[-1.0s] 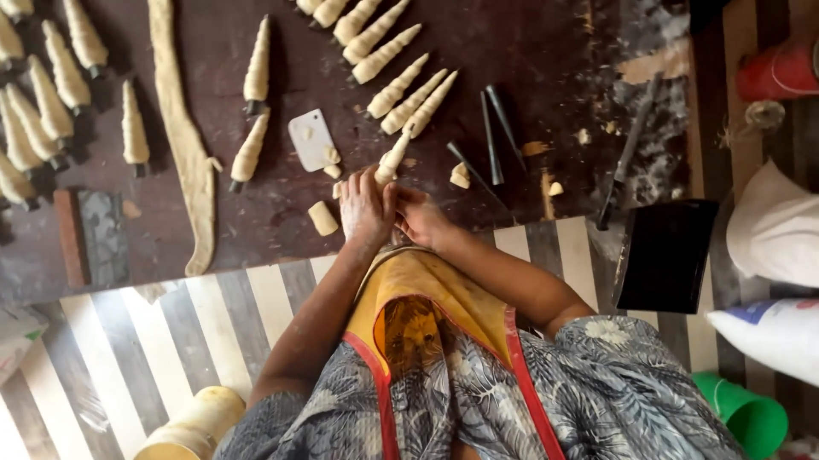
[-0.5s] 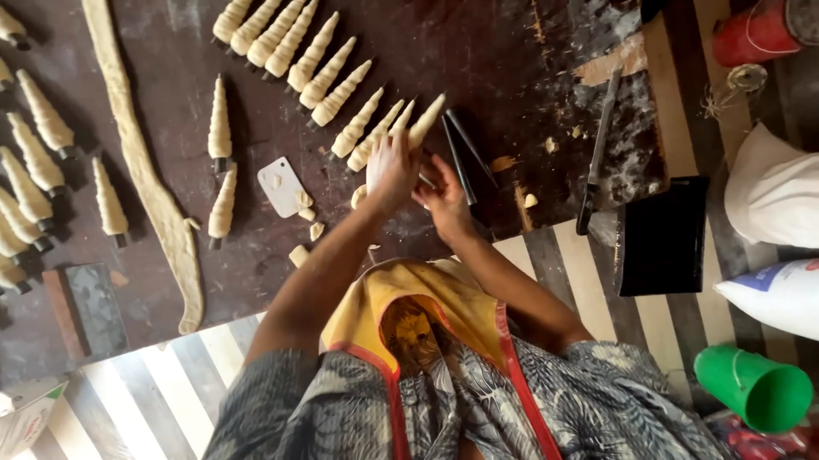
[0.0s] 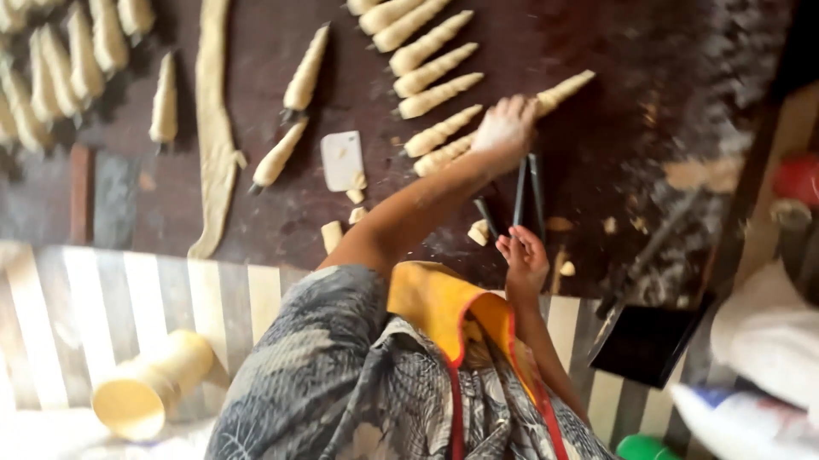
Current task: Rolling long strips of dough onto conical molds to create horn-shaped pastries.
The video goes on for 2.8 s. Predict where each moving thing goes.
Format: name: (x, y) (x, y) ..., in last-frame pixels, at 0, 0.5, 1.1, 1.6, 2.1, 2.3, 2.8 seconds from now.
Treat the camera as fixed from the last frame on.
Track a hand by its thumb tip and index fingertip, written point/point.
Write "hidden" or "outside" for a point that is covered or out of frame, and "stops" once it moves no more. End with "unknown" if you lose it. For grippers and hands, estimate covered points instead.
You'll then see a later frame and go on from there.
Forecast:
dough-wrapped cone mold: (558, 95) (499, 105) (499, 105) (499, 105) (499, 105) (499, 105) hidden
metal bench scraper with wooden handle: (102, 198) (102, 198) (102, 198) (168, 182) (157, 206) (195, 191) (245, 114)
left hand: (524, 134)/(530, 108) (306, 211)/(302, 200) (71, 225)/(32, 216) (130, 233)/(97, 209) (110, 252)/(104, 234) (140, 236)/(127, 205) (212, 167)/(192, 115)
right hand: (515, 241)/(516, 229) (464, 191)/(458, 184) (248, 192)/(244, 186) (235, 219)/(238, 184) (265, 143)/(273, 119) (272, 151)/(269, 133) (248, 148)/(244, 116)

